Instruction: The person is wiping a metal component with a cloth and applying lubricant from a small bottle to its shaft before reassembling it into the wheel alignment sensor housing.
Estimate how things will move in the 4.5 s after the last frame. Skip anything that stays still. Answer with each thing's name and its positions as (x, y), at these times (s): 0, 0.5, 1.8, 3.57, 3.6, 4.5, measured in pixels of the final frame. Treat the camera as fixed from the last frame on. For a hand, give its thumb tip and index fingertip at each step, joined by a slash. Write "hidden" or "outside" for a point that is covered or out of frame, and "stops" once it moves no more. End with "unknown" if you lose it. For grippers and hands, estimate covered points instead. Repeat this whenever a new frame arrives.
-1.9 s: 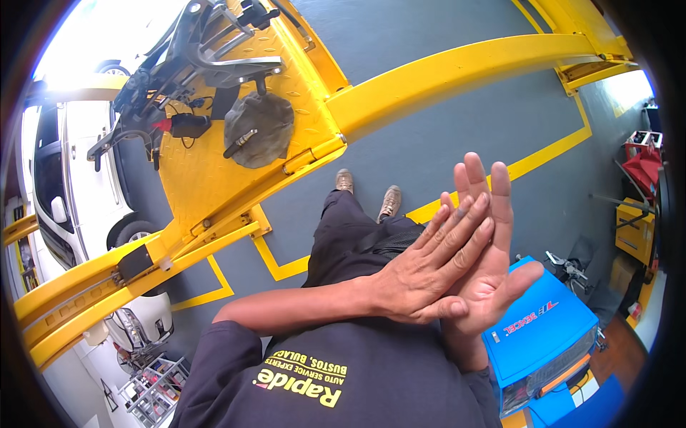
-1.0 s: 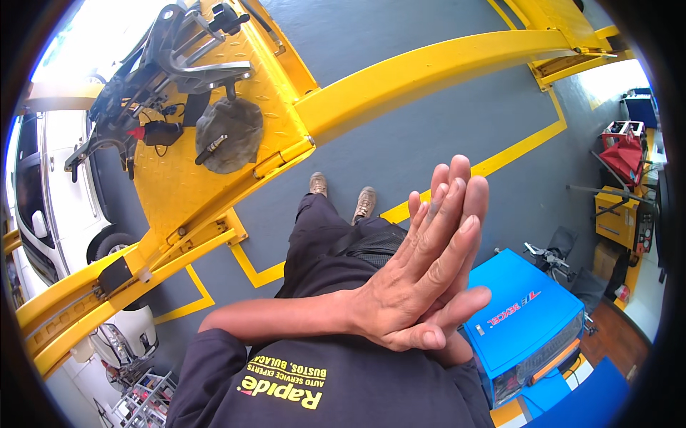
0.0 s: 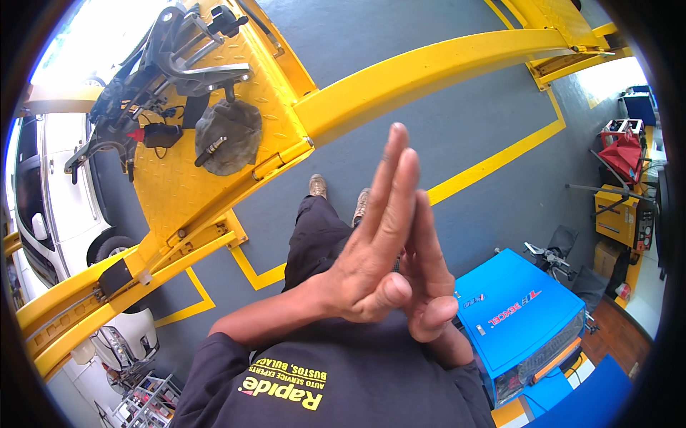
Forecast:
metal pin with black handle: (211, 151) (211, 151) (211, 151) (168, 151) stops
black sandpaper piece: (195, 110) (195, 110) (195, 110) (167, 109) (163, 109) (150, 129)
left hand: (401, 300)/(403, 147) (362, 251)/(353, 239) (362, 289)/(383, 252) (149, 155)/(155, 148) (147, 156)/(154, 148) (148, 153)/(161, 149)
right hand: (458, 323)/(406, 195) (376, 223)/(377, 221) (437, 211)/(431, 206) (199, 120)/(198, 112) (196, 119)/(195, 111) (215, 81)/(213, 77)

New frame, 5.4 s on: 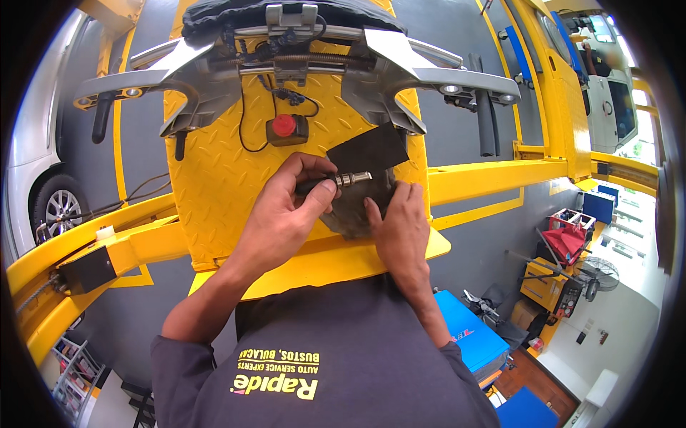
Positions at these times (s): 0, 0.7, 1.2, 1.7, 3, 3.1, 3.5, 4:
metal pin with black handle: (333, 183) (330, 183) (317, 189) (335, 200) (347, 212) (354, 221) (340, 203) (357, 206)
round gray and green cloth: (357, 207) (382, 246) (359, 185) (357, 219) (377, 228) (379, 229) (369, 228) (392, 208)
left hand: (332, 186)/(332, 174) (328, 179)/(334, 178) (332, 184)/(330, 182) (343, 205)/(337, 192) (353, 225)/(345, 200) (356, 232)/(352, 206) (345, 218)/(335, 194) (349, 218)/(350, 193)
right hand: (376, 200)/(395, 191) (383, 219)/(378, 204) (383, 176)/(392, 143) (352, 212)/(365, 195) (365, 208)/(374, 202) (368, 204)/(373, 202) (354, 216)/(366, 208) (421, 163)/(398, 156)

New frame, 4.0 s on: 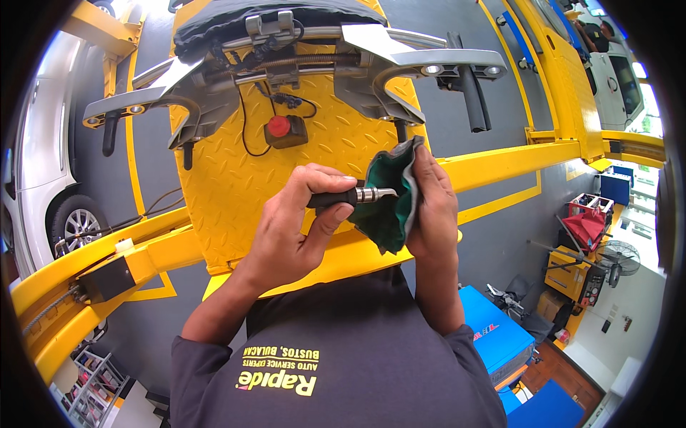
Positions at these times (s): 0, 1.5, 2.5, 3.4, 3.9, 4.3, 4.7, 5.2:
metal pin with black handle: (352, 197) (343, 188) (327, 169) (335, 181) (337, 177) (339, 178) (347, 177) (347, 177)
round gray and green cloth: (390, 197) (361, 202) (398, 167) (353, 180) stops
black sandpaper piece: (342, 189) (342, 189) (342, 189) (372, 209) (367, 206) (368, 200) stops
long black rod: (474, 97) (474, 97) (474, 97) (474, 97) (474, 97) (474, 97) (466, 89) (462, 84)
left hand: (347, 210)/(345, 185) (346, 202)/(344, 177) (323, 183)/(322, 157) (333, 186)/(332, 172) (332, 184)/(326, 175) (335, 189)/(328, 176) (421, 99)/(405, 51) (429, 75)/(409, 45)
right hand: (417, 150)/(393, 145) (373, 182)/(364, 156) (428, 135)/(410, 126) (387, 202)/(395, 180) (383, 193)/(387, 175) (409, 156)/(416, 140) (456, 84)/(475, 77) (452, 84)/(463, 89)

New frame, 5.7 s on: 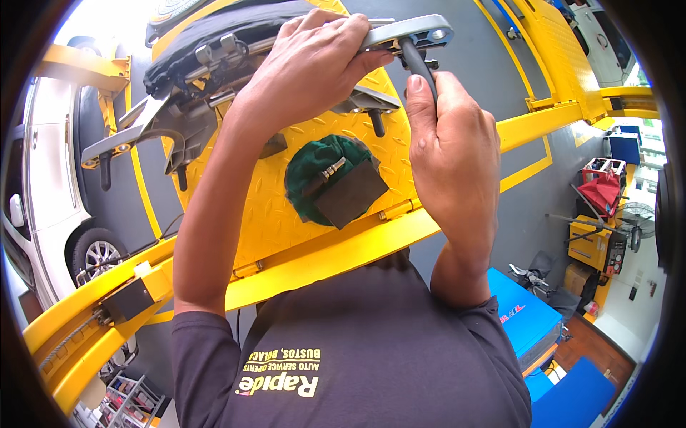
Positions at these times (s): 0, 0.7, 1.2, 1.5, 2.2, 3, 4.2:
long black rod: (419, 71) (423, 79) (415, 63) (421, 79) (422, 84) (404, 84) (415, 79)
right hand: (416, 82)/(423, 106) (417, 93)/(436, 101) (419, 66)/(392, 87) (434, 66)/(407, 69) (415, 96)/(411, 110) (404, 117)/(416, 117) (414, 103)/(422, 62)

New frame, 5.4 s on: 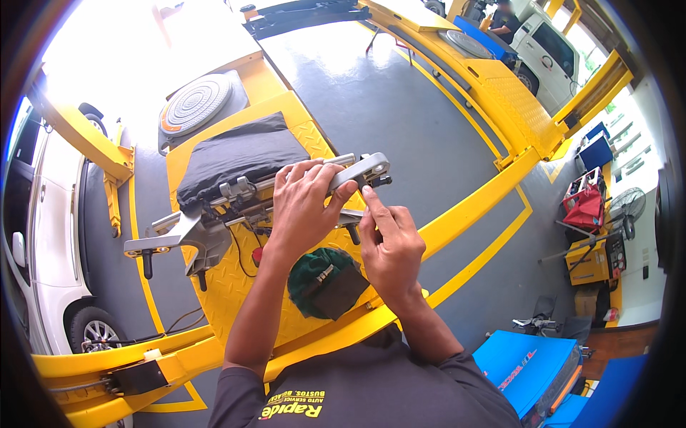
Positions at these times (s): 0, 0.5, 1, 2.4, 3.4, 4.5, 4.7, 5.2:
left hand: (355, 185)/(336, 169) (349, 189)/(339, 171) (349, 187)/(340, 168) (348, 185)/(341, 172) (336, 188)/(337, 173) stops
right hand: (365, 217)/(368, 190) (360, 199)/(368, 194) (356, 194)/(365, 195) (362, 200)/(377, 204) (380, 188)/(363, 198) (378, 188)/(359, 199) (382, 197)/(362, 208) (364, 198)/(371, 211)

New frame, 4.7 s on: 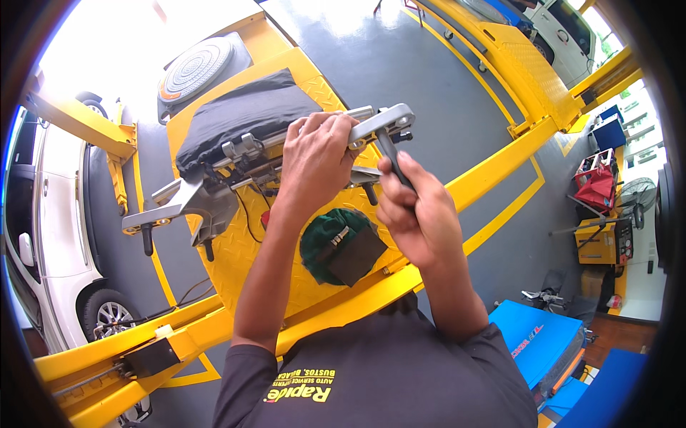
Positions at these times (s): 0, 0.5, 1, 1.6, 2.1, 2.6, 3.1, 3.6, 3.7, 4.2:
long black rod: (394, 160) (388, 147) (390, 155) (390, 155) (387, 146) (392, 149) (394, 194) (340, 209) (331, 208) (325, 210)
small dark bottle with red cap: (268, 220) (268, 220) (268, 220) (268, 220) (268, 220) (268, 220) (268, 220) (268, 220) (268, 220) (284, 216)
left hand: (351, 146)/(351, 126) (357, 145)/(347, 129) (356, 143)/(350, 125) (358, 145)/(352, 125) (359, 144)/(351, 127) (360, 144)/(351, 125) (359, 144)/(351, 122) (257, 191)/(252, 163) (232, 214)/(227, 195) (291, 235)/(266, 210)
right hand: (407, 152)/(384, 164) (385, 154)/(393, 168) (390, 169)/(401, 178) (392, 168)/(403, 178) (387, 160)/(400, 174) (389, 161)/(400, 174) (396, 214)/(400, 209) (357, 219)/(355, 200) (349, 217)/(343, 198) (336, 254)/(328, 244)

